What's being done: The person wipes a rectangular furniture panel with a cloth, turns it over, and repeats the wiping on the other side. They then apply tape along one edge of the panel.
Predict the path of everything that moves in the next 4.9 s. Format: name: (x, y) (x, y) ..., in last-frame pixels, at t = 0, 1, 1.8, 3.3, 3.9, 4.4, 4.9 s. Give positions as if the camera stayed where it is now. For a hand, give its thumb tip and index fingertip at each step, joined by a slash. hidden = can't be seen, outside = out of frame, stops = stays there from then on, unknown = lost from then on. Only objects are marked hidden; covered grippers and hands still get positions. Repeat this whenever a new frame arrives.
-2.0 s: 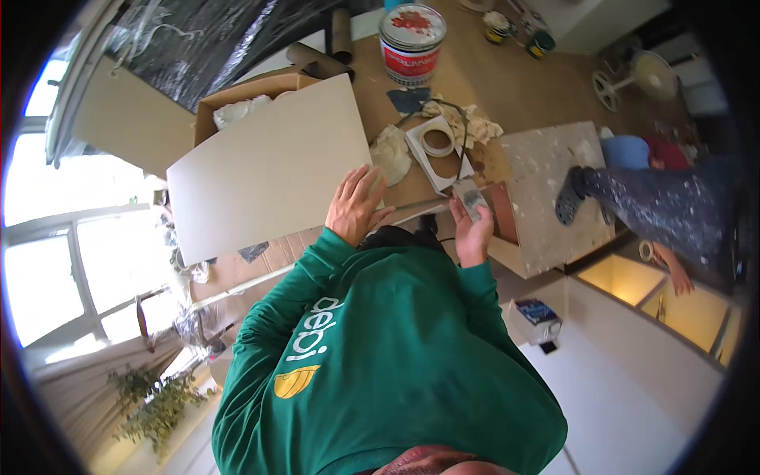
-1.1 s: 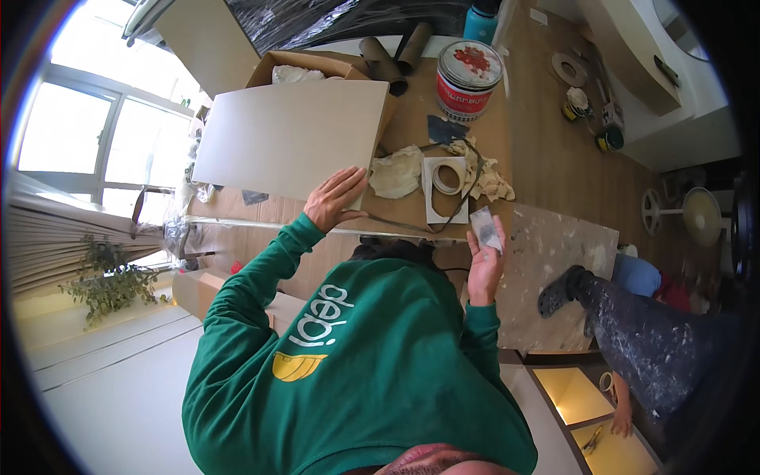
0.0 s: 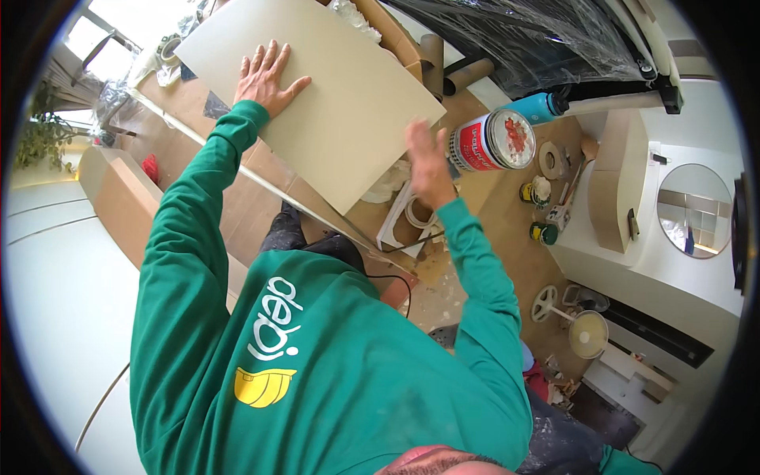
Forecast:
beige rectangular furniture panel: (311, 95) (315, 98) (313, 92) (305, 76) (304, 83) (304, 85) (298, 76)
small gray sandpaper piece: hidden hidden hidden (406, 240) (431, 176) (451, 121) hidden
left hand: (306, 81)/(284, 44) (306, 78)/(286, 42) (309, 77)/(286, 44) (320, 92)/(311, 54) (308, 97)/(303, 56) (287, 65)/(278, 30) (244, 24)/(233, 17)
right hand: (411, 172)/(399, 136) (405, 185)/(384, 156) (455, 130)/(458, 98) (390, 237)/(419, 226) (444, 147)/(452, 113) (450, 134)/(466, 99) (432, 123)/(444, 104)

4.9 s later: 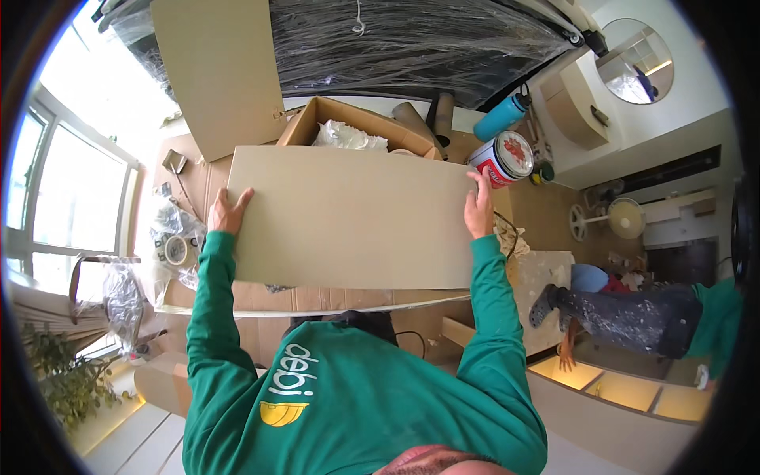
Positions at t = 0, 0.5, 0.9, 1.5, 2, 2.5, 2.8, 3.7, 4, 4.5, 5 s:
beige rectangular furniture panel: (354, 217) (345, 235) (358, 231) (353, 229) (353, 228) (354, 233) (344, 229) (327, 227) (313, 225) (308, 223) (312, 229)
left hand: (254, 192)/(226, 187) (267, 196)/(258, 178) (383, 169)/(366, 168) (377, 162)/(365, 173) (374, 161)/(362, 172) (377, 163)/(365, 174) (369, 162)/(362, 162) (259, 221)/(268, 221) stops
right hand: (474, 192)/(474, 173) (464, 189)/(464, 172) (465, 192)/(470, 169) (436, 186)/(437, 157) (427, 186)/(430, 160) (463, 183)/(465, 160) (460, 181)/(465, 159) (286, 189)/(281, 161) (330, 181)/(325, 155) (323, 179)/(320, 157) (353, 178)/(352, 157)

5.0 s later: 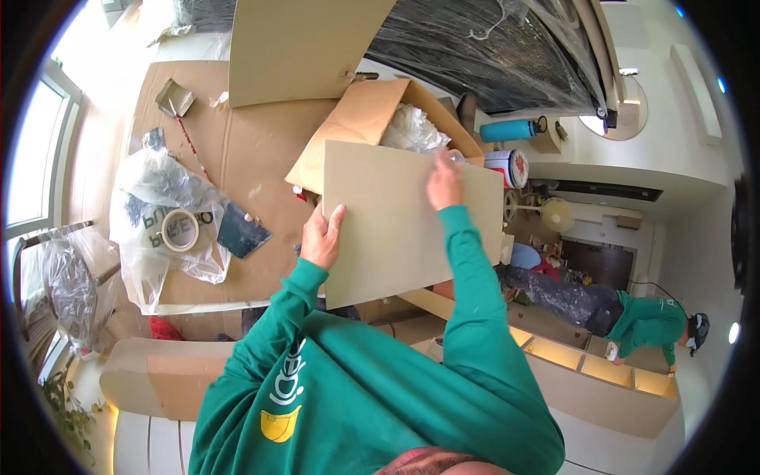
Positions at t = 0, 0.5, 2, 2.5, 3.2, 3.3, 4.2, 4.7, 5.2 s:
beige rectangular furniture panel: (410, 223) (412, 223) (380, 213) (407, 217) (409, 215) (414, 221) (406, 218) (407, 220) (413, 221)
left hand: (339, 205)/(337, 201) (325, 208)/(326, 209) (275, 221)/(278, 203) (305, 211)/(306, 206) (333, 203)/(330, 196) (333, 203)/(330, 198) (312, 209)/(310, 209) (307, 215)/(309, 218) (324, 225)/(324, 224)
right hand: (423, 169)/(424, 147) (431, 173)/(434, 149) (484, 172)/(487, 162) (437, 175)/(444, 151) (385, 165)/(383, 139) (338, 162)/(331, 134) (460, 174)/(466, 154) (377, 172)/(380, 143) (389, 191)/(395, 156)

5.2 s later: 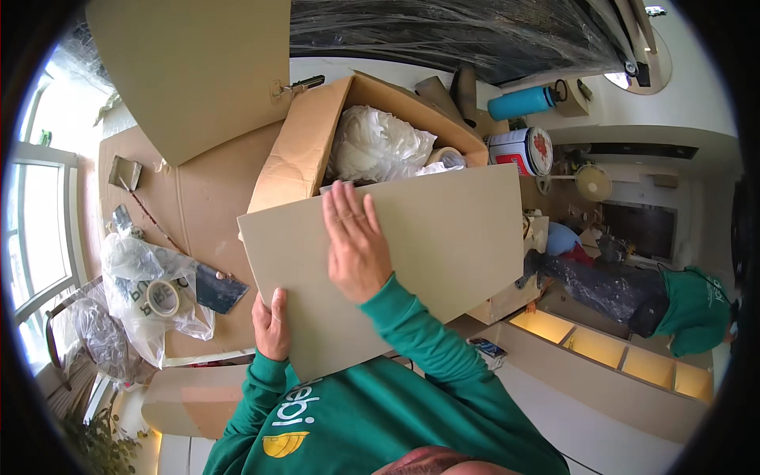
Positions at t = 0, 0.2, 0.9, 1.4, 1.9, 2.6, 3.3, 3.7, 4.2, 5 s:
beige rectangular furniture panel: (392, 261) (384, 264) (388, 259) (383, 253) (381, 252) (363, 232) (372, 239) (368, 237) (357, 223) (381, 205)
small gray sandpaper piece: (337, 188) (424, 169) (341, 185) hidden hidden hidden hidden hidden hidden (245, 187)
left hand: (278, 290)/(284, 283) (279, 293)/(286, 285) (279, 291)/(287, 284) (275, 288)/(283, 283) (271, 286)/(280, 281) (231, 285)/(227, 264) (240, 278)/(247, 273) (241, 283)/(234, 272) (244, 268)/(245, 252) (248, 308)/(300, 295)
right hand: (352, 233)/(347, 189) (415, 214)/(414, 173) (362, 228)/(354, 188) (397, 212)/(390, 177) (401, 207)/(399, 171) (448, 177)/(449, 153) (443, 189)/(447, 161) (442, 187)/(444, 161) (501, 165)/(503, 148) (282, 199)/(239, 188)

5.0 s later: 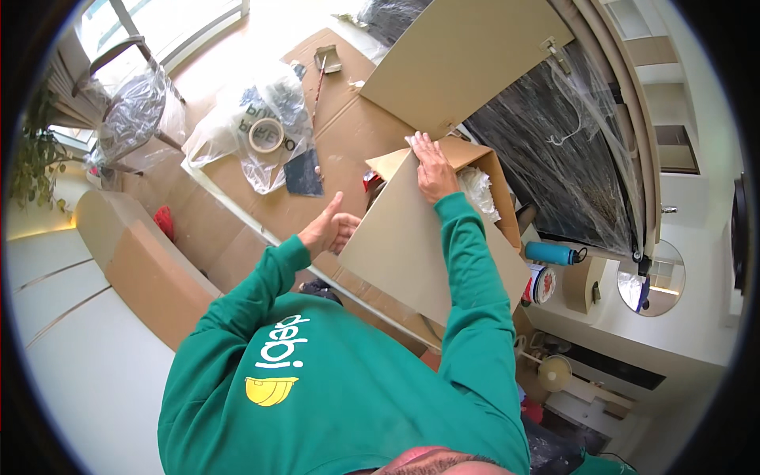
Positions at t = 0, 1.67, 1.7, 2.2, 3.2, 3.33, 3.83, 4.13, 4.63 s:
beige rectangular furniture panel: (427, 243) (437, 245) (435, 248) (429, 238) (434, 238) (433, 239) (442, 246) stops
small gray sandpaper piece: (413, 141) (366, 312) (368, 310) (407, 301) stops
left hand: (339, 194)/(364, 227) (360, 216)/(361, 222) (354, 216)/(354, 222) (312, 251)/(314, 243) (319, 248)/(321, 235) (322, 249)/(322, 237) (332, 256)/(329, 245) (325, 255)/(322, 244) (329, 294)/(325, 285)
right hand: (424, 165)/(413, 138) (377, 315)/(370, 302) (380, 309)/(374, 297) (395, 296)/(388, 286) (478, 319)/(483, 315) (483, 323)/(486, 318) (488, 339)/(491, 337) (475, 328)/(486, 327) (384, 309)/(397, 301)

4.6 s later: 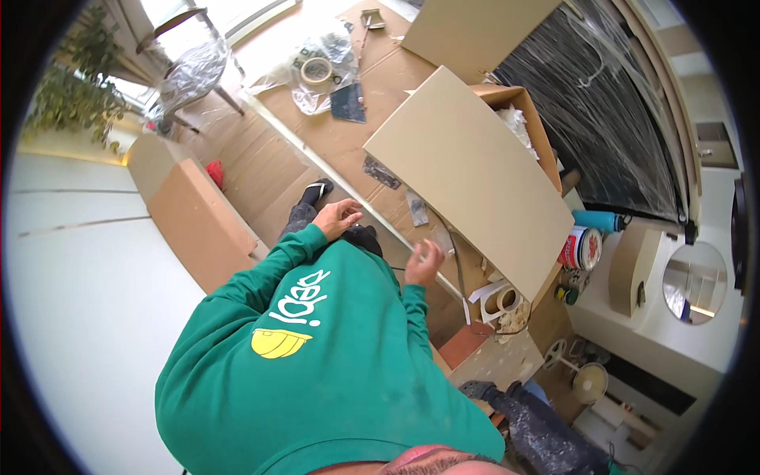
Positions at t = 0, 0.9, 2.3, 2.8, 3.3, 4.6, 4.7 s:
beige rectangular furniture panel: (477, 180) (477, 180) (476, 177) (487, 177) (483, 177) (494, 182) (498, 181)
small gray sandpaper piece: (417, 208) (385, 237) (357, 154) hidden hidden (354, 146) (362, 142)
left hand: (360, 215)/(359, 209) (364, 219)/(369, 207) (372, 165)/(365, 138) (363, 145)/(367, 134) (363, 152)/(365, 138) (344, 149)/(347, 140) (348, 146)/(355, 138)
right hand: (418, 248)/(433, 242) (395, 251)/(401, 245) (454, 210)/(454, 176) (453, 208)/(449, 179) stops

